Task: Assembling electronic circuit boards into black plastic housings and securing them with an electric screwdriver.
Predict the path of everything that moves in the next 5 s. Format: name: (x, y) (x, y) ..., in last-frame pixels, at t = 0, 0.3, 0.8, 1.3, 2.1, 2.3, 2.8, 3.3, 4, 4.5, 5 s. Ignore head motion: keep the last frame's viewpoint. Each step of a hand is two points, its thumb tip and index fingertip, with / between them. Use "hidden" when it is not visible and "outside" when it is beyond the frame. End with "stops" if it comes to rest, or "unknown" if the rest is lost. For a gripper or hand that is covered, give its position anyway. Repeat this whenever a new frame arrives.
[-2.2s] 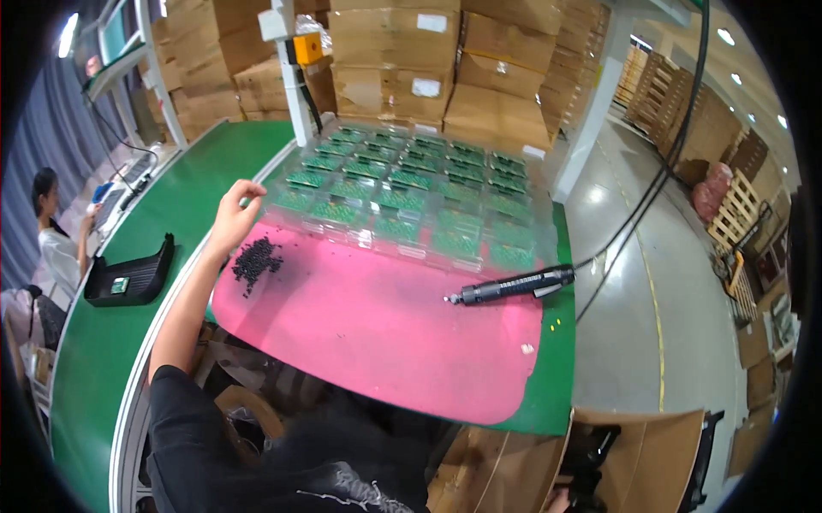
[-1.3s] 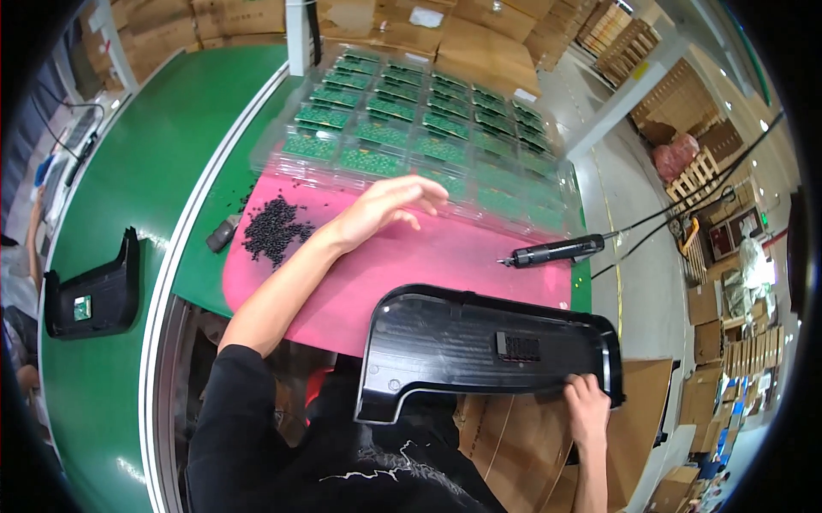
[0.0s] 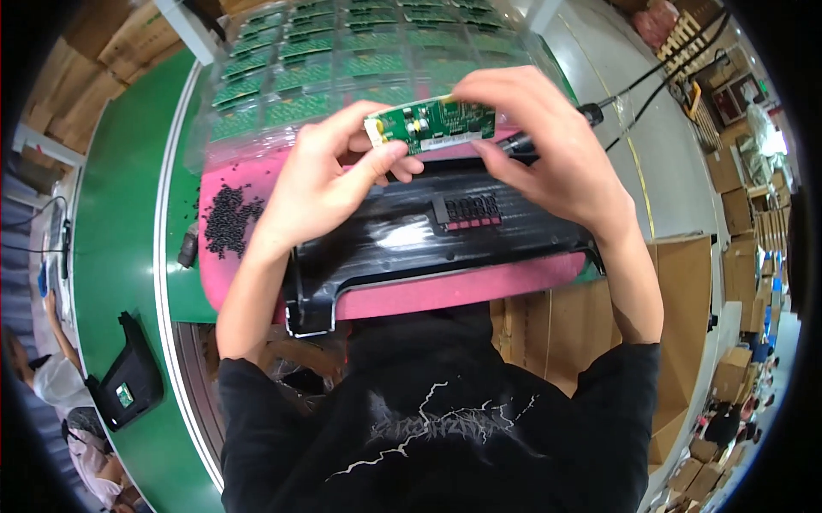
black plastic housing: (437, 228) (437, 228) (437, 228) (437, 228) (451, 215) (427, 221) stops
green circuit board: (432, 124) (487, 149) (468, 214) stops
black electric screwdriver: (546, 132) (546, 132) (546, 132) (546, 132) (548, 127) (534, 100) (569, 137) (584, 165) (586, 193) (602, 208) (607, 222)
pinch of small black screws: hidden hidden hidden hidden hidden hidden (465, 196) (456, 218) hidden hidden (466, 214)
left hand: (399, 145)/(409, 118) (461, 161)/(467, 123) (437, 240)/(435, 197) (434, 239)/(434, 198) (430, 247)/(442, 191) (432, 244)/(441, 190) (459, 215)/(465, 187) (445, 226)/(438, 212) (448, 230)/(453, 205) (423, 162)/(435, 164) (449, 220)/(456, 208)
right hand: (487, 140)/(476, 101) (534, 183)/(546, 130) (506, 231)/(502, 190) (505, 231)/(501, 193) (572, 106)/(589, 88) (532, 85)/(544, 72) (647, 105)/(584, 63) (674, 171)/(593, 101) (684, 224)/(629, 131) (692, 227)/(644, 148) (731, 289)/(704, 194)

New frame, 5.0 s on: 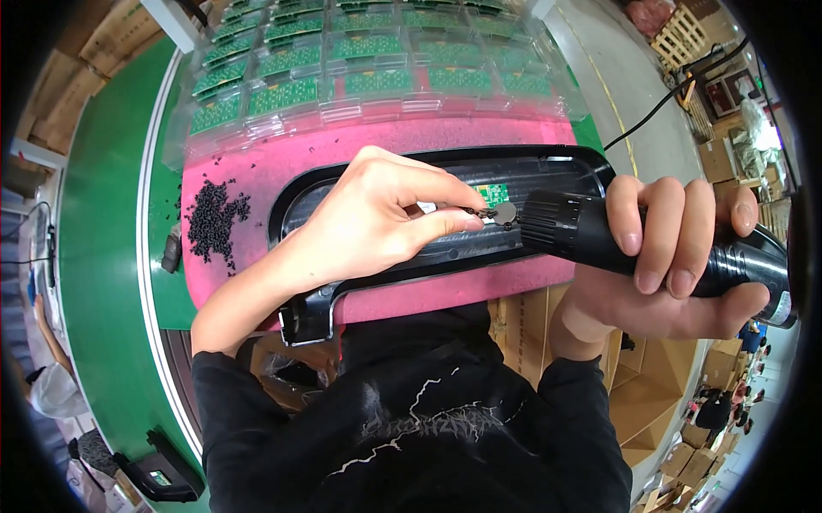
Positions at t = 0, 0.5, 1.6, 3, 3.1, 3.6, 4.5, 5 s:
black electric screwdriver: (655, 244) (647, 255) (597, 155) (564, 153) (562, 149) (409, 86) (581, 131) (565, 186)
left hand: (462, 220)/(469, 206) (465, 226)/(473, 208) (441, 247)/(441, 238) (432, 186)/(434, 171) (427, 184)/(426, 174) (391, 164)/(368, 174) (405, 195)/(404, 193) (435, 177)/(410, 186)
right hand: (758, 318)/(746, 223) (730, 353)/(725, 228) (565, 139)/(568, 128) (529, 149)/(531, 118) (518, 143)/(519, 119) (404, 137)/(417, 103) (558, 142)/(549, 139) (558, 186)/(529, 159)

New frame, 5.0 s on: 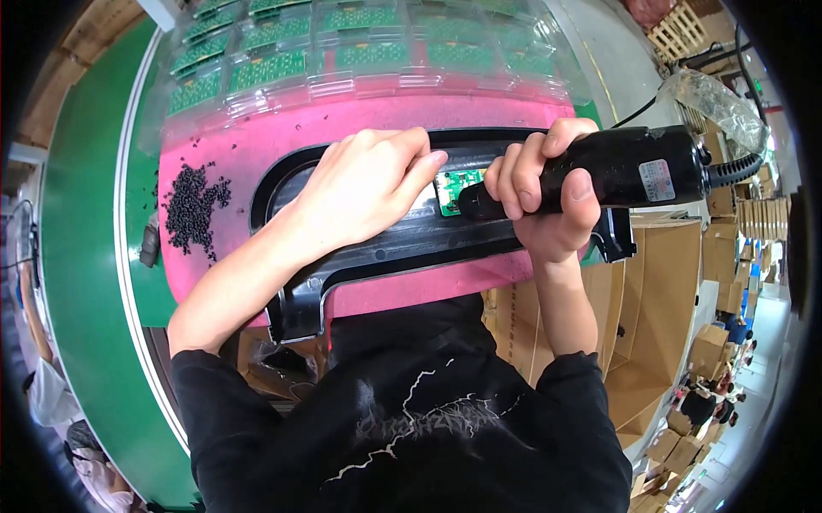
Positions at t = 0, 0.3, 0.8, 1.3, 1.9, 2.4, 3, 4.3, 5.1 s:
black plastic housing: (430, 212) (430, 212) (430, 212) (430, 212) (430, 212) (430, 212) (430, 212) (445, 209) (425, 250)
green circuit board: (462, 191) (462, 191) (462, 191) (462, 191) (462, 191) (462, 191) (462, 191) (480, 201) (464, 271)
black electric screwdriver: (584, 176) (577, 180) (604, 202) (631, 235) (625, 164) (621, 175) (618, 178) (556, 101) (556, 101)
left hand: (437, 157)/(407, 166) (435, 174)/(420, 162) (443, 214)/(431, 199) (462, 230)/(462, 198) (417, 223)/(442, 171) (413, 220)/(439, 171) unknown
right hand: (583, 177)/(547, 144) (506, 195)/(504, 150) (656, 227)/(602, 160) (710, 278)/(668, 188) (604, 153)/(590, 138) (612, 165)/(597, 142) (593, 167)/(590, 144) (681, 489)/(667, 490) outside

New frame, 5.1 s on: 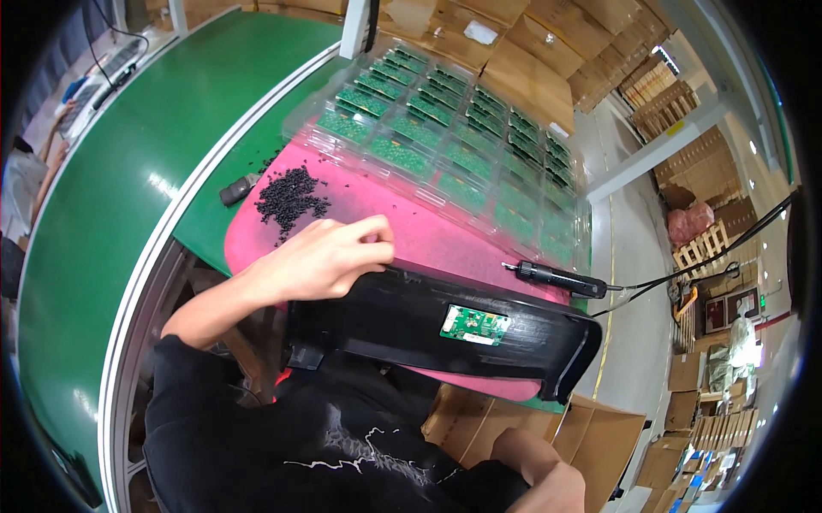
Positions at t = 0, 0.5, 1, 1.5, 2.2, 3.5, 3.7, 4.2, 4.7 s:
black plastic housing: (439, 323) (187, 108) (110, 158) (67, 261) stops
green circuit board: (474, 326) (186, 62) (94, 170) (62, 263) stops
black plastic housing: hidden hidden hidden hidden hidden (574, 483) (613, 437) (465, 336) (458, 328)
left hand: (366, 270)/(373, 262) (152, 219)/(147, 181) (111, 166)/(120, 166) (457, 397)/(470, 382) outside outside/(520, 512) (540, 507)/(559, 503) (429, 268)/(427, 231) (421, 256)/(412, 240)

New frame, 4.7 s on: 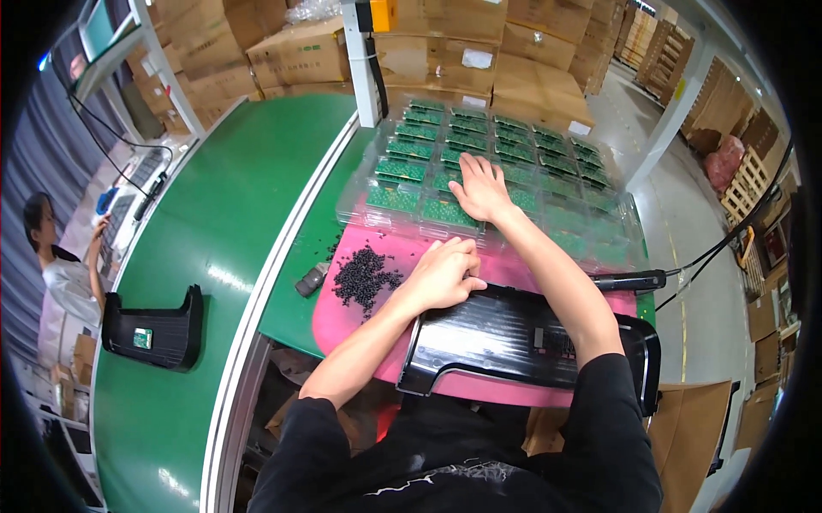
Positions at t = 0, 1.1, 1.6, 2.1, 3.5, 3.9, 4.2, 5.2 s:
black electric screwdriver: (619, 282) (619, 282) (619, 282) (619, 282) (616, 274) (608, 249) (625, 259) (640, 324)
green circuit board: (470, 164) (547, 307) (586, 302) (541, 332) (538, 318) stops
pinch of small black screws: hidden hidden hidden hidden (391, 271) (392, 260) (418, 268) (557, 309)
left hand: (479, 287)/(468, 276) (533, 319)/(548, 288) (562, 306)/(575, 270) (510, 345)/(522, 311) (386, 277)/(391, 264) (393, 260)/(395, 252) (460, 270)/(464, 260) (539, 299)/(537, 300)
right hand: (452, 185)/(463, 158) (570, 316)/(569, 301) (605, 328)/(624, 292) (564, 351)/(568, 319) (645, 259)/(649, 251) (611, 231)/(614, 225) (658, 238)/(637, 227) (711, 358)/(702, 324)

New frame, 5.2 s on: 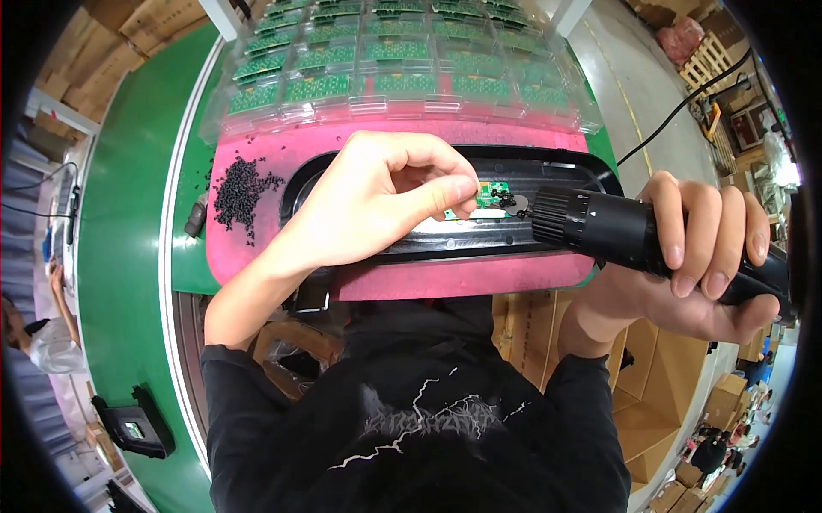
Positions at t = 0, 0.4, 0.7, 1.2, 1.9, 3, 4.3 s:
black electric screwdriver: (655, 240) (650, 246) (636, 228) (635, 238) (580, 148) (565, 186) (436, 109)
pinch of small black screws: (498, 199) (495, 200) (488, 191) (492, 207) hidden (464, 198) hidden
left hand: (463, 188)/(462, 188) (467, 217)/(473, 190) (466, 208)/(477, 176) (473, 198)/(489, 182) (444, 209)/(444, 198) (451, 202)/(456, 195) (428, 182)/(425, 182)
right hand: (760, 322)/(752, 255) (747, 347)/(747, 278) (742, 345)/(739, 262) (736, 331)/(721, 242) (583, 120)/(573, 128) (688, 264)/(635, 170) (477, 108)/(467, 108)

